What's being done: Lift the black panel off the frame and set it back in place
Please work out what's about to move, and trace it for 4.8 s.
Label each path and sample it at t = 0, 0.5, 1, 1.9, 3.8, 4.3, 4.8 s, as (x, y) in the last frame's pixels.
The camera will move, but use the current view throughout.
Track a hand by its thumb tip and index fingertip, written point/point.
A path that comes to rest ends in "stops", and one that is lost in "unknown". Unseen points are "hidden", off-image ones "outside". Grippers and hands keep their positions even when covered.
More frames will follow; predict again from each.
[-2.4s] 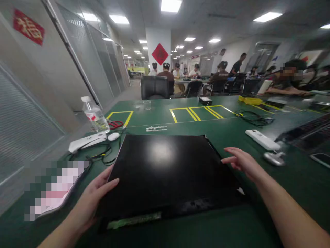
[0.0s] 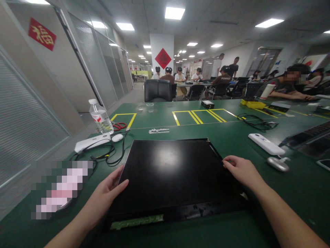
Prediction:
left hand: (131, 178)/(130, 165) (131, 181)/(130, 170) stops

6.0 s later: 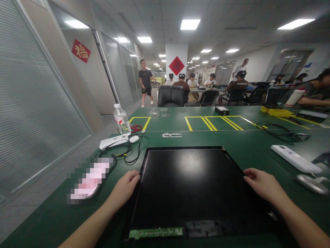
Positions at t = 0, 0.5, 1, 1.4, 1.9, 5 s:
black flat panel: (193, 182) (191, 179) (189, 178) (189, 178) (188, 177) (268, 154)
left hand: (140, 175)/(140, 180) (144, 174)/(138, 170) (143, 175)/(140, 164) (147, 172)/(146, 166) (144, 172)/(145, 165) (148, 187)/(152, 177)
right hand: (245, 176)/(243, 175) (244, 175)/(241, 175) (244, 175)/(241, 175) (244, 176)/(242, 175) (245, 175)/(242, 175) (286, 171)/(304, 175)

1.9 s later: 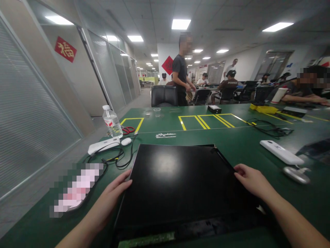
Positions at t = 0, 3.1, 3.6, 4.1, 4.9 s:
black flat panel: (180, 179) (257, 150) (257, 150) (255, 149) (208, 156)
left hand: (133, 178)/(135, 170) (139, 192)/(144, 182) (140, 192)/(145, 182) (138, 190)/(142, 173) (125, 167)/(131, 164)
right hand: (236, 172)/(234, 173) (273, 166)/(289, 169) (272, 166)/(287, 169) (271, 162)/(285, 164) (262, 166)/(260, 158)

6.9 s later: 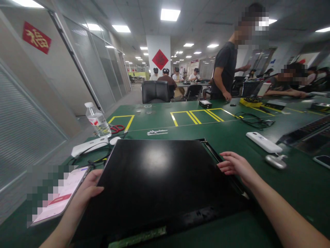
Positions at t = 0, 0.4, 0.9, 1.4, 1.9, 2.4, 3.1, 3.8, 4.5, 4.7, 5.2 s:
black flat panel: (157, 178) (158, 178) (161, 178) (163, 177) (167, 177) stops
left hand: (108, 186)/(105, 173) (109, 186)/(107, 174) (113, 187)/(110, 174) (117, 186)/(115, 174) (125, 185)/(122, 175) (127, 184)/(124, 175) (126, 184)/(124, 175) (127, 184)/(125, 170) (123, 178)/(122, 169) stops

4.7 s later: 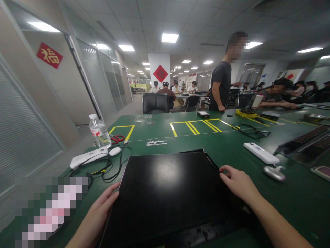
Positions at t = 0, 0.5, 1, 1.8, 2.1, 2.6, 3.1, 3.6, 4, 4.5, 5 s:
left hand: (123, 190)/(122, 181) (123, 189)/(123, 180) (124, 189)/(123, 179) (127, 200)/(126, 192) (124, 201)/(126, 193) (122, 201)/(124, 193) (123, 206)/(126, 191) outside/(137, 229) outside/(135, 241) outside/(133, 246) (121, 200)/(119, 196)

